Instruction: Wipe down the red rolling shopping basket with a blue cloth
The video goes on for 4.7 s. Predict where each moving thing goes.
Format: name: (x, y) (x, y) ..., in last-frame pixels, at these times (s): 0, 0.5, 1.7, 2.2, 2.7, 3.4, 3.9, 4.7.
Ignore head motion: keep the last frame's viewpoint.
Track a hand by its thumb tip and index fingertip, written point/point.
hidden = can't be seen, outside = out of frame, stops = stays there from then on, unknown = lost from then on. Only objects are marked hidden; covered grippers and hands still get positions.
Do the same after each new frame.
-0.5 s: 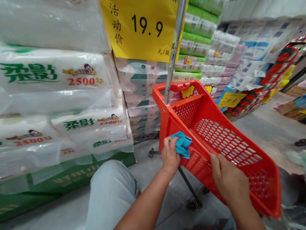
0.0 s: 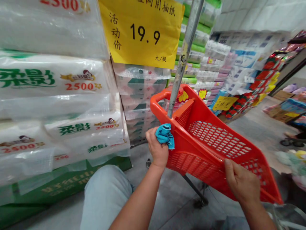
red rolling shopping basket: (206, 146) (206, 146) (215, 141) (213, 141) (217, 146) (218, 146) (223, 150) (206, 143)
blue cloth: (165, 135) (158, 131) (177, 159) (166, 128) (135, 119) (169, 118) (169, 110) (179, 142)
left hand: (163, 143)/(161, 131) (155, 136)/(151, 126) (168, 153)/(174, 138) (155, 131)/(165, 116) (137, 109)/(142, 102) (164, 123)/(172, 112) (162, 117)/(172, 113) (162, 140)/(181, 128)
right hand: (226, 162)/(227, 166) (212, 154)/(213, 160) (222, 161)/(207, 147) (237, 153)/(228, 168) (256, 162)/(243, 178) (248, 162)/(239, 176) (252, 167)/(244, 182) (249, 160)/(245, 180)

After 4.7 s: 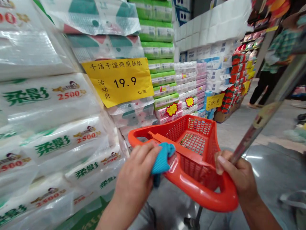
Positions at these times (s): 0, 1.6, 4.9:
red rolling shopping basket: (189, 152) (203, 153) hidden
blue cloth: (163, 160) (193, 150) (215, 176)
left hand: (150, 162)/(162, 148) (191, 144)/(207, 150) (204, 178)/(209, 165)
right hand: (219, 158)/(224, 175) (279, 147)/(276, 142) unknown

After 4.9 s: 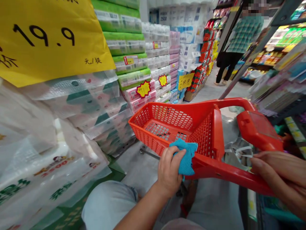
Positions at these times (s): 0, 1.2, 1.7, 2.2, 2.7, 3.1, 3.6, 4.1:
red rolling shopping basket: hidden (182, 127) (179, 126) (176, 126) (176, 127) (174, 127) stops
blue cloth: (185, 156) (175, 138) (180, 141) (165, 137) (167, 145) (162, 134) (165, 130) (165, 133)
left hand: (175, 160)/(179, 148) (175, 143)/(171, 132) (176, 146)/(174, 136) (170, 146)/(167, 137) (169, 148)/(164, 140) (165, 137)/(158, 130) (168, 137)/(160, 128) (166, 140)/(162, 130)

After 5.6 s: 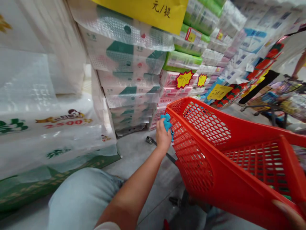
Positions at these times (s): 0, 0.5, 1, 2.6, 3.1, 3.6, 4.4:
red rolling shopping basket: hidden hidden (226, 152) (208, 149) (209, 155) (213, 156) (226, 157)
blue cloth: (167, 123) (161, 145) (153, 153) (160, 141) (155, 141) (150, 142) (158, 159)
left hand: (166, 130)/(164, 118) (159, 146)/(153, 137) (152, 155)/(147, 146) (161, 143)/(159, 136) unknown

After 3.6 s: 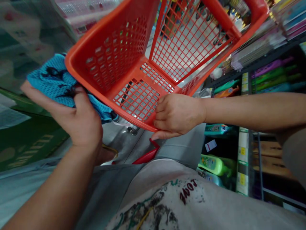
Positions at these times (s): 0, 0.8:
red rolling shopping basket: (153, 64) (167, 57)
blue cloth: (62, 83) (91, 102)
left hand: (85, 100)/(40, 80) (94, 105)/(81, 92)
right hand: (151, 142)/(161, 127) (127, 125)/(130, 119)

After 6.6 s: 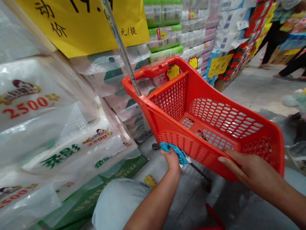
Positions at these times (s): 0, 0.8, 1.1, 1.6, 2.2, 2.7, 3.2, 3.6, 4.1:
red rolling shopping basket: (203, 125) (199, 124) (202, 127) (201, 128) (205, 122) (210, 124) (212, 125) (211, 129) (215, 121)
blue cloth: (175, 152) (197, 163) (224, 175) (219, 176) (200, 150) (179, 124) (187, 132) (153, 107) (148, 117)
left hand: (168, 144)/(166, 144) (195, 159)/(190, 158) (220, 175)/(211, 168) (220, 183)/(218, 172) (200, 152)/(195, 143) (176, 133)/(185, 122) (182, 136)/(191, 127) (150, 112)/(155, 101) (150, 124)/(152, 111)
right hand: (221, 158)/(223, 164) (224, 152)/(228, 164) (226, 151)/(230, 164) (227, 153)/(234, 167) (226, 157)/(221, 170) (226, 159)/(221, 173) (237, 150)/(218, 157) (225, 166)/(219, 166) (247, 139)/(241, 135)

